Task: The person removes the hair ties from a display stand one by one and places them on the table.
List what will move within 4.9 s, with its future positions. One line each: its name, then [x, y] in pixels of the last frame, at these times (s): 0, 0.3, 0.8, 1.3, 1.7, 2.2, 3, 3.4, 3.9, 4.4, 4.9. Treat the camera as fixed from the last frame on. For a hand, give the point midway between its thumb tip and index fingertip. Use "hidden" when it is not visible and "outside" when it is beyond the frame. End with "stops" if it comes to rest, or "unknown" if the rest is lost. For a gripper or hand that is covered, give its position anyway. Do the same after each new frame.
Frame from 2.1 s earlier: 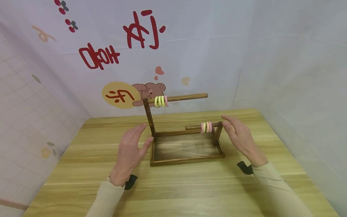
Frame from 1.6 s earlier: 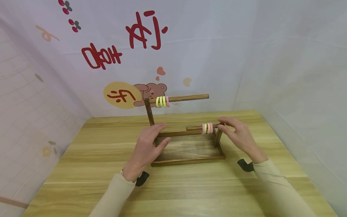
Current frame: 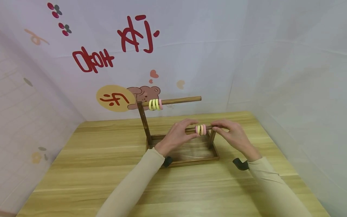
pink hair tie: [197, 130] [196, 129] [196, 129] [192, 130] [189, 130] [186, 129] [178, 131] [174, 134] [169, 139] [163, 145] [160, 151]
left hand: [200, 129] [199, 131] [198, 131] [195, 131] [192, 130] [188, 131] [181, 132] [177, 135] [172, 141] [167, 147] [163, 153]

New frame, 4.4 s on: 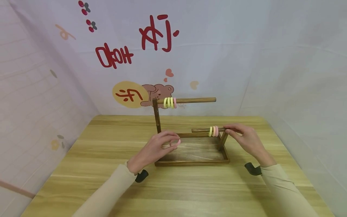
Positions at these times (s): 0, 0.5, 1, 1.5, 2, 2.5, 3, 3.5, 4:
pink hair tie: [176, 143] [172, 148] [170, 154] [165, 164] [162, 171] [160, 175] [160, 178] stops
left hand: [179, 145] [175, 151] [172, 158] [169, 167] [166, 173] [164, 178] [163, 181] [168, 173] [178, 155]

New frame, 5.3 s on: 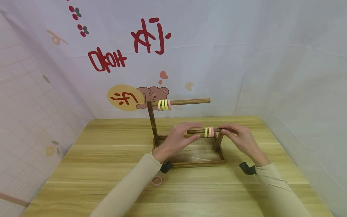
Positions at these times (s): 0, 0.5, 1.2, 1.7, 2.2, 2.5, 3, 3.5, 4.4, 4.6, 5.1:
yellow hair tie: [206, 132] [206, 132] [206, 132] [206, 132] [205, 131] [204, 131] [202, 132] [199, 131] [196, 131] stops
left hand: [203, 132] [207, 132] [209, 133] [209, 133] [208, 133] [207, 133] [205, 133] [201, 133] [198, 133] stops

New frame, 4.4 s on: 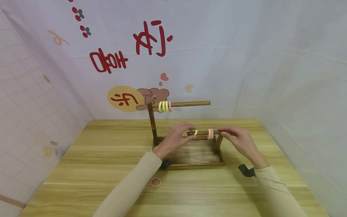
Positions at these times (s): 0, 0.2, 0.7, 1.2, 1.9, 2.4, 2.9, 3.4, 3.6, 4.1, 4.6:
yellow hair tie: [196, 133] [195, 133] [193, 133] [192, 133] [188, 133] [184, 134] [179, 138] [177, 142] [175, 144] [173, 147] [171, 152]
left hand: [198, 134] [197, 134] [195, 135] [194, 135] [190, 135] [187, 136] [182, 140] [180, 145] [179, 147] [177, 151] [173, 154]

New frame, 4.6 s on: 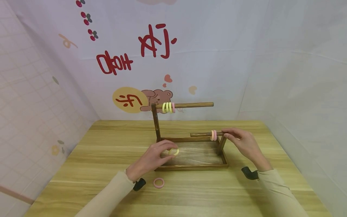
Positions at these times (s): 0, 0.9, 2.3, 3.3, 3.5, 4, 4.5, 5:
yellow hair tie: [174, 152] [173, 161] [173, 174] [172, 181] stops
left hand: [176, 154] [175, 164] [176, 178] [175, 184] [175, 185] [178, 179] [183, 163] [194, 151]

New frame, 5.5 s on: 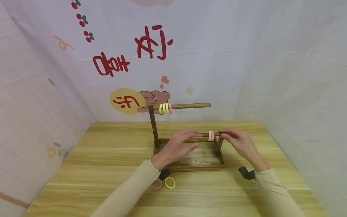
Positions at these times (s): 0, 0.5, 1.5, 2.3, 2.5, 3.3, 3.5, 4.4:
left hand: [201, 142] [209, 136] [213, 137] [213, 137] [212, 136] [210, 136] [209, 136] [205, 136]

